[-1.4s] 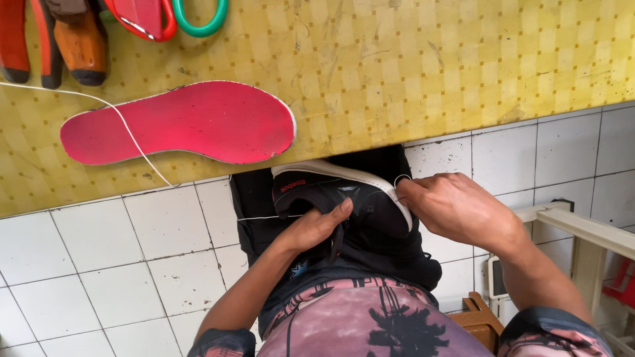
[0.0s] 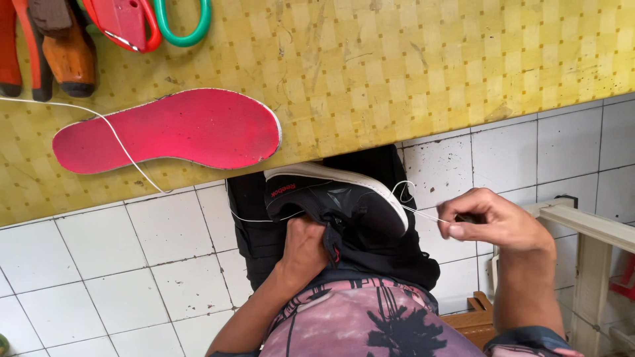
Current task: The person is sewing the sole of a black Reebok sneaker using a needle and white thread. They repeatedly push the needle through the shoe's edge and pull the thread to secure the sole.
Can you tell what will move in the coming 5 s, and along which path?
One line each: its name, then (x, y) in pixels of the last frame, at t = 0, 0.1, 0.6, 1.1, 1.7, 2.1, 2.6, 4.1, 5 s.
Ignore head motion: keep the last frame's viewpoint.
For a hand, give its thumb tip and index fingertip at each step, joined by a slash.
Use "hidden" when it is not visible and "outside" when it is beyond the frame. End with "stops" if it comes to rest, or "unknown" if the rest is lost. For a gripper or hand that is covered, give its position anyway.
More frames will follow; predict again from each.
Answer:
black Reebok sneaker: (337, 200) (336, 201) (334, 202) (333, 201) (338, 194) (336, 193) (333, 193) (326, 213) (324, 217)
stitching awl needle: (464, 218) (466, 218) (475, 217) (481, 216) hidden hidden hidden (429, 216) (409, 201)
white thread: (417, 211) (412, 199) (406, 190) (435, 202) (264, 219) (249, 221) (288, 210) (244, 224) (244, 224)
left hand: (326, 242)/(324, 246) (326, 242)/(320, 251) (325, 238)/(325, 246) (325, 237)/(336, 224) (218, 240)/(232, 240) (198, 247)/(199, 248) (278, 245)/(281, 222) (348, 247)/(358, 232) (346, 250)/(354, 235)
right hand: (448, 237)/(454, 246) (462, 213)/(444, 217) (429, 182)/(427, 182) (473, 198)/(472, 210) (389, 197)/(411, 201) (389, 195)/(430, 206) (382, 206)/(422, 221) (403, 210)/(390, 210) (396, 212)/(396, 219)

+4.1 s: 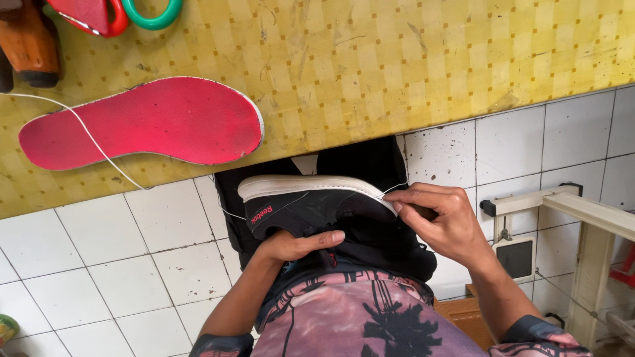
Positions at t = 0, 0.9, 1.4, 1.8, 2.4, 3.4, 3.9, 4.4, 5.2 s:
stitching awl needle: (423, 211) (403, 194) (389, 199) (405, 194) hidden hidden hidden hidden (484, 182)
white thread: (233, 214) (233, 214) (233, 214) (233, 214) (228, 225) (230, 225) (394, 185) (392, 192) (402, 188)
left hand: (340, 241)/(350, 225) (338, 244)/(347, 228) (342, 238)/(351, 224) (286, 259)/(293, 248) (282, 241)/(302, 236) (340, 243)/(345, 217) (300, 244)/(311, 234) (321, 234)/(327, 222) (320, 236)/(330, 221)
right hand: (396, 205)/(383, 204) (389, 206)/(389, 213) (379, 211)/(381, 217) (395, 202)/(389, 211) (398, 188)/(397, 195) (389, 203)/(386, 209) (421, 183)/(415, 191) (401, 199)/(392, 208) (448, 185)/(426, 177)

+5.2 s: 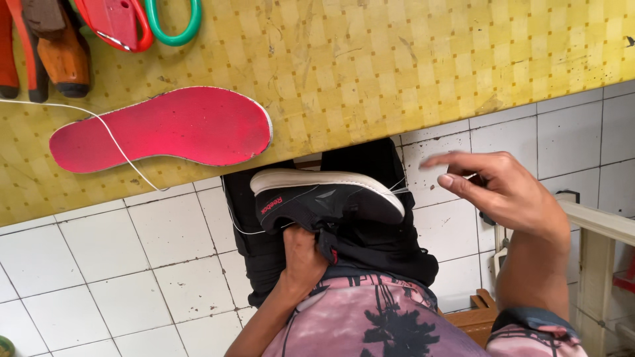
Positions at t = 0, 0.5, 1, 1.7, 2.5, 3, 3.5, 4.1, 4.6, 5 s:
black Reebok sneaker: (325, 202) (312, 201) (312, 205) (308, 216) (306, 213) (317, 200) (319, 196) (317, 199) stops
stitching awl needle: (476, 180) hidden hidden hidden hidden (411, 178) (428, 206) (419, 196) (418, 196) (400, 198)
white thread: (401, 188) (401, 184) (238, 226) (243, 251) (275, 256) (392, 171) stops
left hand: (324, 239)/(332, 224) (313, 241)/(317, 248) (319, 237)/(323, 213) (211, 272)/(200, 280) (253, 275)/(256, 258) (353, 241)/(355, 220) (350, 230)/(354, 208) (349, 233)/(353, 210) (343, 237)/(346, 218) (344, 241)/(348, 224)
right hand: (443, 184)/(423, 178) (447, 190)/(418, 196) (370, 218)/(375, 177) (357, 213)/(399, 217) (358, 206)/(396, 212) (410, 169)/(406, 165) (404, 200)/(391, 195) (392, 193)/(384, 193) (394, 195)/(384, 194) (388, 197)/(389, 202)

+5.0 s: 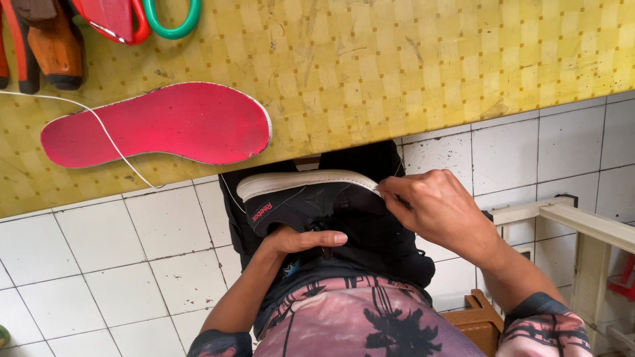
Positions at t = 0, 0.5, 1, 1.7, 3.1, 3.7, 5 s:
stitching awl needle: (401, 200) (392, 188) (395, 191) (394, 192) hidden hidden (445, 192)
white thread: (233, 198) (233, 198) (233, 198) (282, 263) (223, 197) (401, 180) (405, 199)
left hand: (342, 242)/(347, 225) (338, 247)/(343, 238) (318, 248)/(306, 251) (278, 273)/(283, 277) (346, 226)/(337, 196) (332, 238)/(331, 211) (342, 231)/(338, 209)
right hand: (388, 199)/(389, 205) (380, 205)/(386, 208) (391, 201)/(398, 205) (390, 200)/(388, 201) (387, 194)/(381, 195) (423, 178)/(414, 177) (424, 207)/(420, 216)

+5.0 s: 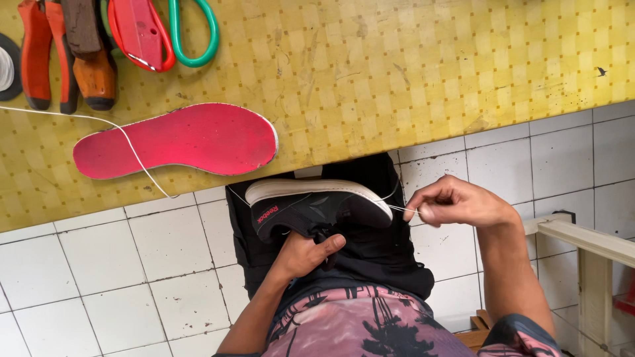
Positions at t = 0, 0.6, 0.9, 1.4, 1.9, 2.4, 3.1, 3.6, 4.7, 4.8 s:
stitching awl needle: (439, 203) (467, 182) (435, 209) hidden hidden hidden hidden hidden (416, 219) (412, 215)
white thread: (401, 208) (405, 189) (397, 205) (392, 201) (242, 251) (296, 217) (297, 225) (382, 181) stops
left hand: (343, 242)/(339, 221) (307, 237)/(292, 242) (307, 235)/(318, 236) (313, 240)/(314, 253) (200, 277)/(200, 286) (304, 229)/(300, 221) (291, 237)/(267, 263) (332, 248)/(314, 220) (332, 243)/(335, 222) (329, 245)/(334, 224)
right hand: (420, 218)/(417, 227) (437, 193)/(428, 177) (409, 216)/(408, 223) (396, 208)/(389, 186) (369, 219)/(411, 222) (376, 202)/(389, 190) (370, 198)/(390, 203) (367, 204)/(387, 207) (392, 212)/(382, 209) (390, 210)/(381, 209)

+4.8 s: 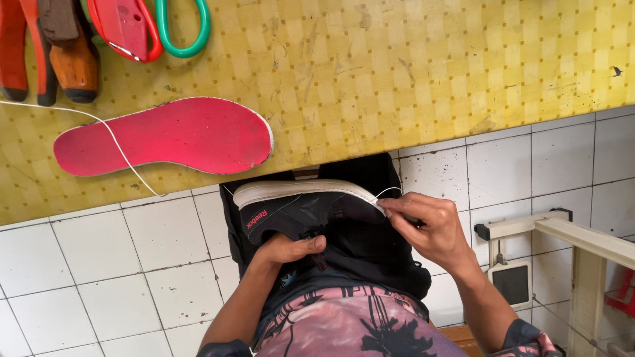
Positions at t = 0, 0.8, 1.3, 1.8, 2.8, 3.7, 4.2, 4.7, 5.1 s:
stitching awl needle: (410, 218) (404, 215) (389, 208) (403, 201) (402, 201) (399, 226) (397, 241) (439, 222) (471, 206)
white thread: (388, 189) (388, 189) (388, 189) (388, 189) (372, 179) (376, 192) (381, 217) (397, 222) (412, 206)
left hand: (325, 244)/(330, 222) (321, 251)/(327, 232) (323, 255)/(330, 239) (296, 264)/(289, 233) (332, 220)/(330, 230) (346, 226)/(342, 211) (341, 223)/(336, 207) (335, 226)/(336, 214) (329, 230)/(334, 215)
right hand: (387, 212)/(378, 211) (385, 211)/(378, 209) (379, 221)/(378, 220) (390, 210)/(389, 214) (390, 210)/(393, 213) (384, 215)/(404, 223) (397, 219)/(395, 230) (419, 248)/(415, 246) (444, 208)/(448, 220)

